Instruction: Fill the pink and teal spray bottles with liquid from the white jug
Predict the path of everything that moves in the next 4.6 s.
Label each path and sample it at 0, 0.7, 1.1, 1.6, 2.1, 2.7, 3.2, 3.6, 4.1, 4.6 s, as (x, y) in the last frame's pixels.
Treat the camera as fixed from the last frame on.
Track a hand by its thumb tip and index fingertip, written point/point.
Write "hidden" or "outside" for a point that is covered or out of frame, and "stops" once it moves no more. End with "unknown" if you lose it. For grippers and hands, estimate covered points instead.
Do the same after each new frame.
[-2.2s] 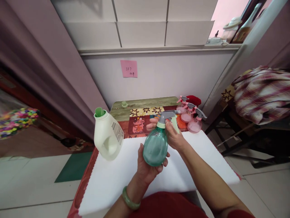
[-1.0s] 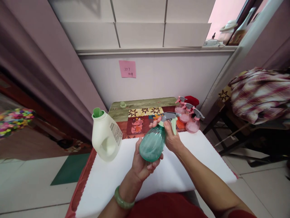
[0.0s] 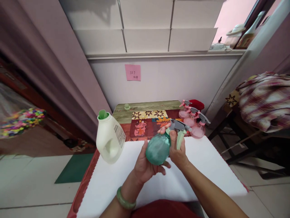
teal spray bottle: (159, 149) (159, 160) (156, 157) (154, 156) (166, 147) (210, 140) (206, 142) stops
grey and green spray head: (177, 128) (172, 140) (169, 144) (161, 140) (172, 130) (220, 130) (214, 133) stops
left hand: (147, 139)/(163, 142) (149, 145)/(170, 161) (151, 144)/(159, 146) (146, 147)/(152, 145) (154, 149)/(157, 147) (161, 167)/(160, 158) (162, 170)/(162, 161) (146, 162)/(143, 151) (139, 174)/(134, 159) (128, 180)/(122, 167)
right hand: (168, 131)/(161, 132) (159, 140)/(159, 144) (157, 141)/(158, 149) (149, 151)/(154, 136) (161, 154)/(169, 142) (203, 143)/(217, 138) (199, 145)/(214, 139) (202, 158)/(209, 150) (189, 164)/(193, 153) (193, 163)/(195, 155)

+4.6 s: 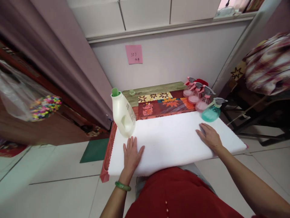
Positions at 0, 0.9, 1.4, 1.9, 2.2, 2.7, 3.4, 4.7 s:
left hand: (142, 146)/(136, 138) (126, 127)/(114, 126) unknown
right hand: (197, 130)/(199, 124) (197, 131)/(198, 122) (196, 130)/(198, 121) (187, 121)/(190, 113) unknown

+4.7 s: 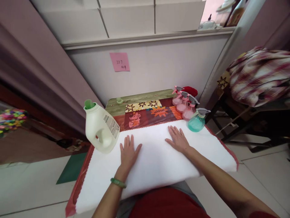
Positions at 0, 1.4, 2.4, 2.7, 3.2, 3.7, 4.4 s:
white jug: (101, 128) (101, 128) (101, 128) (101, 128) (101, 128) (101, 129) (128, 129)
left hand: (139, 144)/(132, 135) (150, 135)/(147, 122) (145, 129)/(143, 107) (143, 130)/(143, 108) (131, 136)/(115, 126) (99, 139)/(93, 140) (120, 134)/(114, 132)
right hand: (166, 138)/(169, 127) (156, 146)/(150, 129) (167, 121)/(162, 101) (167, 123)/(163, 104) (167, 135)/(167, 127) (173, 141)/(172, 139) (172, 141)/(172, 138)

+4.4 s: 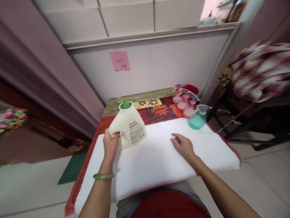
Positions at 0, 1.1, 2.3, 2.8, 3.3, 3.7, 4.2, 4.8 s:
teal spray bottle: (197, 121) (177, 157) (159, 156) (174, 149) (182, 143) (192, 145) (181, 144) (152, 144)
grey and green spray head: (203, 109) (178, 123) (154, 131) (175, 122) (190, 115) (202, 118) (180, 110) (129, 113)
white jug: (129, 127) (129, 127) (129, 127) (130, 130) (134, 120) (143, 123) (140, 123) (140, 123)
left hand: (120, 132)/(115, 130) (167, 138)/(173, 135) (130, 139)/(123, 132) (123, 141)/(124, 137) (151, 130)/(148, 126) (164, 124)/(157, 118) (158, 136)/(159, 131) (143, 122)/(144, 113)
right hand: (174, 139)/(173, 136) (193, 166)/(167, 144) (155, 171)/(156, 142) (171, 157)/(172, 137) (181, 149)/(182, 134) (191, 152)/(190, 135) (184, 155)/(175, 131) (147, 163)/(146, 129)

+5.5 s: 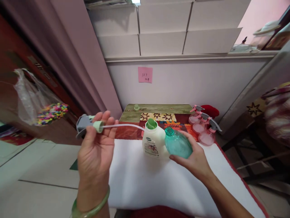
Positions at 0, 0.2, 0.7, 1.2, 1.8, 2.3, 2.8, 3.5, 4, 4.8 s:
teal spray bottle: (178, 144) (177, 136) (171, 128) (169, 127) (168, 126) (167, 125) (166, 125) (162, 121) (156, 114) (158, 113)
grey and green spray head: (89, 125) (82, 132) (94, 134) (99, 136) (101, 136) (103, 136) (105, 136) (107, 136) (109, 137) (112, 134)
left hand: (89, 122)/(100, 116) (81, 129)/(91, 125) (99, 134)/(105, 131) (107, 137)/(110, 135) (109, 137)/(112, 135) (111, 137)/(114, 136) (112, 138)/(116, 136) (113, 139)/(117, 137) (114, 139)/(118, 137) (118, 138)/(121, 136)
right hand: (170, 154)/(178, 132) (170, 147)/(177, 124) (172, 137)/(170, 118) (170, 136)/(167, 117) (170, 136)/(166, 116) (170, 134)/(165, 117) (168, 133)/(164, 116) (172, 116)/(160, 115) (161, 116)/(146, 120) (165, 120)/(148, 122)

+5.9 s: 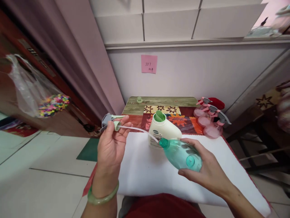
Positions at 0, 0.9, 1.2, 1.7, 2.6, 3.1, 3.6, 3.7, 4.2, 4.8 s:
teal spray bottle: (182, 155) (168, 159) (167, 154) (169, 157) (169, 162) (166, 162) (166, 169) (165, 168) (157, 163) (157, 165)
grey and green spray head: (111, 122) (138, 127) (141, 126) (140, 127) (139, 129) (138, 126) (139, 128) (138, 128) (130, 126) (130, 128)
left hand: (112, 118)/(119, 120) (143, 129)/(149, 129) (144, 128)/(151, 129) (145, 131)/(151, 129) (143, 137)/(152, 136) (140, 135)/(148, 132) (140, 139)/(150, 137) (138, 139)/(149, 137) (136, 136)/(142, 133) (135, 140)/(142, 136)
right hand: (181, 169)/(182, 143) (176, 175)/(173, 144) (168, 169)/(178, 144) (169, 166)/(175, 161) (191, 158)/(175, 142) (160, 178)/(181, 148) (178, 189)/(168, 152) (184, 169)/(160, 157) (164, 188)/(171, 146) (179, 161)/(157, 154)

